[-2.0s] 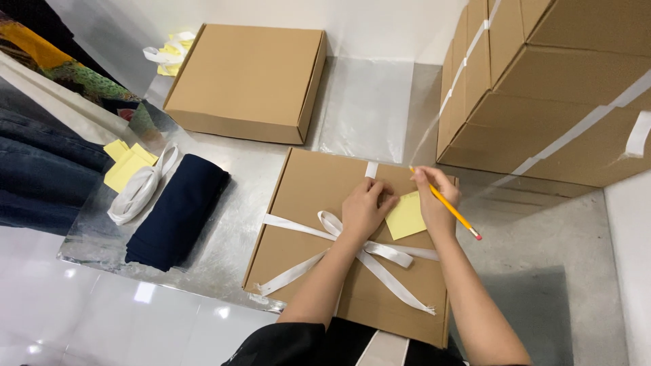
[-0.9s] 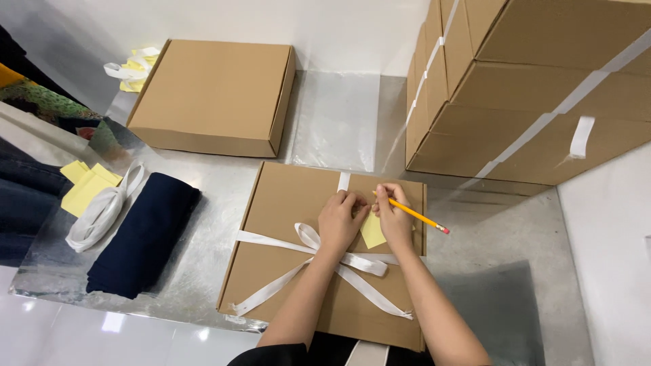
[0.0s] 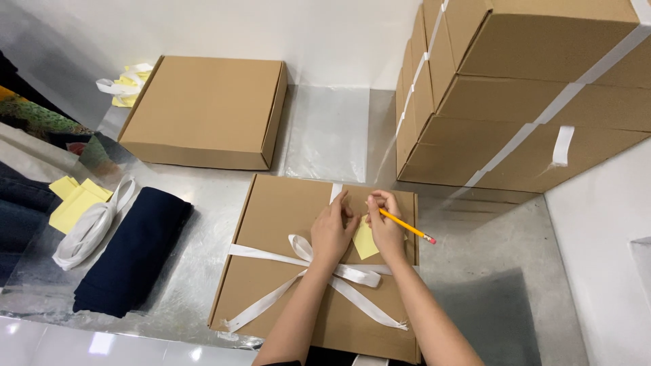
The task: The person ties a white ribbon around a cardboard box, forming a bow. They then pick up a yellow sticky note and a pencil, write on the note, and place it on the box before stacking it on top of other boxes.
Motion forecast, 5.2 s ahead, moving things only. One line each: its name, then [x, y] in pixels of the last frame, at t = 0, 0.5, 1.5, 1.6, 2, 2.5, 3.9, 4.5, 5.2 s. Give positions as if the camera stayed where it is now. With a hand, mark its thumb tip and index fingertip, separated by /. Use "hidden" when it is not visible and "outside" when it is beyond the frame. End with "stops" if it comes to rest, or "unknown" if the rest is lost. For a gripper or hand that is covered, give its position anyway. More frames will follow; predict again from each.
cardboard box with white ribbon bow: [319, 262] [319, 262] [319, 262] [319, 262] [319, 262] [319, 262] [340, 273] [372, 313] [372, 311]
yellow sticky note: [367, 239] [366, 240] [378, 235] [379, 235] [379, 235] [378, 235] [387, 260] [430, 322] [433, 325]
yellow pencil: [404, 225] [400, 225] [387, 198] [386, 199] [386, 199] [385, 197] [444, 248] [503, 348] [506, 357]
left hand: [356, 219]/[344, 191] [359, 220]/[354, 215] [363, 232]/[354, 219] [362, 232]/[352, 219] [361, 233]/[353, 215] [363, 229]/[356, 208] [385, 254]/[382, 207] [433, 317]/[450, 266] [445, 311]/[435, 299]
right hand: [371, 197]/[372, 195] [367, 200]/[369, 199] [354, 205]/[363, 215] [354, 205]/[362, 214] [357, 206]/[364, 216] [359, 206]/[366, 216] [412, 230]/[408, 243] [469, 303]/[461, 314] [477, 310]/[467, 320]

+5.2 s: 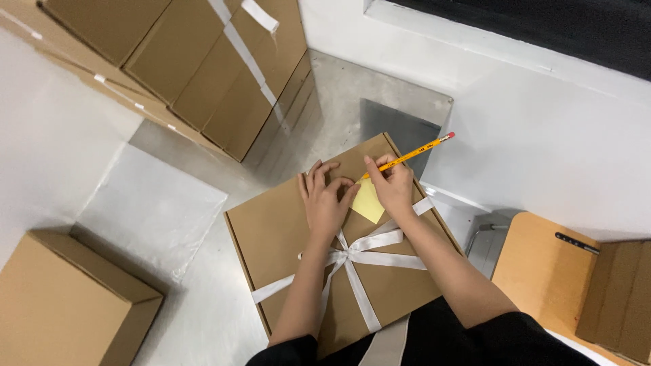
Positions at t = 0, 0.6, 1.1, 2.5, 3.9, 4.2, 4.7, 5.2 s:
yellow pencil: [408, 157] [427, 168] [421, 152] [398, 154] [414, 143] [409, 145] stops
left hand: [360, 186]/[350, 188] [360, 171]/[359, 172] [357, 174]/[354, 178] [369, 191]/[358, 173] [367, 186]/[364, 174] stops
right hand: [369, 159]/[374, 171] [380, 157]/[382, 171] [375, 148]/[377, 161] [362, 164]/[371, 172] [382, 151]/[386, 164] [377, 155]/[382, 166] stops

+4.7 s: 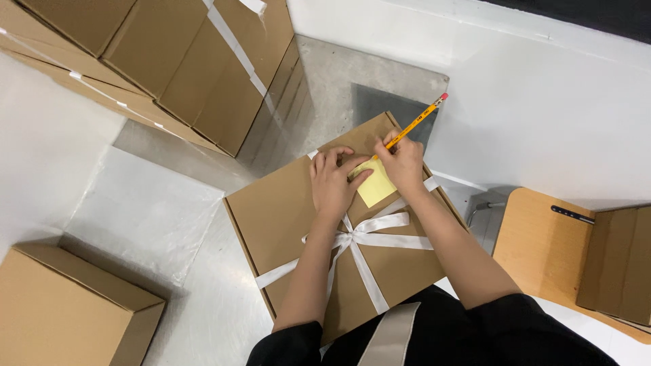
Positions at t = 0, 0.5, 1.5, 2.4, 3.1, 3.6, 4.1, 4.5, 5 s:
cardboard box with white ribbon bow: [348, 230] [348, 230] [343, 243] [324, 264] [295, 300] [287, 305] stops
yellow sticky note: [375, 183] [375, 183] [363, 190] [336, 206] [284, 237] [279, 240] stops
yellow pencil: [411, 127] [412, 127] [404, 128] [355, 143] [283, 164] [282, 163] [261, 199] [263, 199] [269, 185]
left hand: [371, 171]/[366, 159] [371, 173]/[367, 159] [352, 183]/[328, 158] [323, 199]/[295, 179] [268, 237]/[234, 229] [275, 253]/[235, 244] stops
right hand: [379, 139]/[385, 150] [378, 140]/[384, 151] [371, 140]/[376, 153] [329, 161]/[339, 171] [267, 187]/[280, 193] [256, 190]/[271, 195] [249, 229]/[264, 230] [252, 224]/[265, 228] [254, 216]/[268, 221]

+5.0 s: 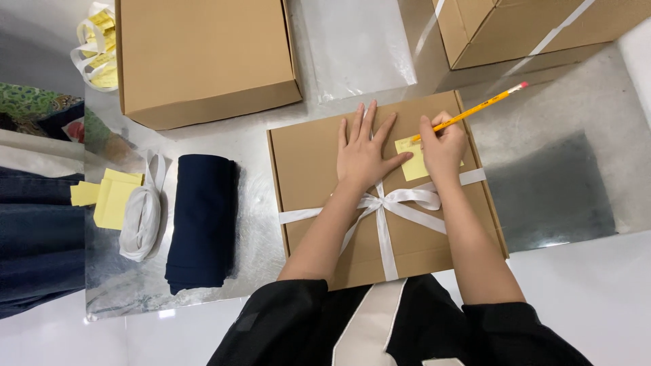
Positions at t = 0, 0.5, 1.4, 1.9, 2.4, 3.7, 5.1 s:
yellow sticky note: [419, 157] [420, 157] [421, 156] [431, 148] [431, 148] [411, 147] [402, 151]
yellow pencil: [470, 113] [466, 113] [465, 112] [391, 109] [266, 116] [274, 124] [274, 124]
left hand: [412, 155]/[395, 116] [412, 155]/[395, 116] [412, 156]/[396, 117] [398, 127]/[396, 128] [261, 126]/[266, 115] [372, 161]/[371, 141] [379, 169]/[374, 144]
right hand: [425, 119]/[429, 134] [427, 119]/[429, 135] [426, 122]/[429, 136] [376, 158]/[391, 162] [440, 132]/[451, 114] [434, 135]/[433, 128] [409, 128]/[410, 123]

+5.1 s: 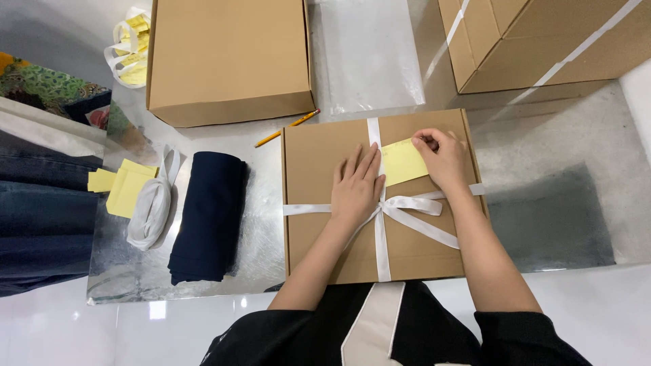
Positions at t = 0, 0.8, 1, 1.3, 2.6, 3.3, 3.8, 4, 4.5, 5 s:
cardboard box with white ribbon bow: [380, 198] [380, 198] [380, 198] [380, 198] [379, 199] [394, 179] [403, 84] outside hidden hidden
yellow sticky note: [405, 162] [406, 160] [405, 160] [404, 161] [404, 161] [413, 139] [440, 2] outside hidden hidden
left hand: [382, 176]/[378, 152] [382, 177]/[377, 151] [382, 177]/[378, 151] [386, 178]/[377, 151] [375, 173]/[366, 142] [303, 172]/[308, 169] [254, 84]/[245, 92] [195, 1]/[209, 6] outside outside
right hand: [413, 141]/[415, 136] [419, 131]/[442, 113] [419, 133]/[439, 112] [421, 163]/[448, 111] [442, 187]/[484, 151] [505, 217]/[497, 211] [581, 141]/[570, 129] outside/[639, 49] outside unknown

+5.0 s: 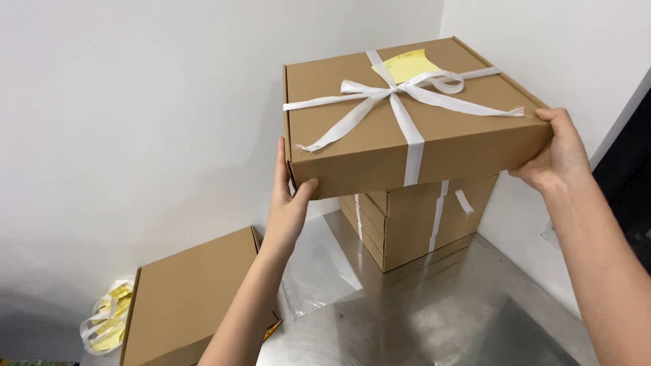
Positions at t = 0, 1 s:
cardboard box with white ribbon bow: [399, 107] [403, 129]
left hand: [311, 180]/[281, 138] [333, 188]/[291, 156]
right hand: [537, 114]/[536, 112] [493, 159]/[558, 138]

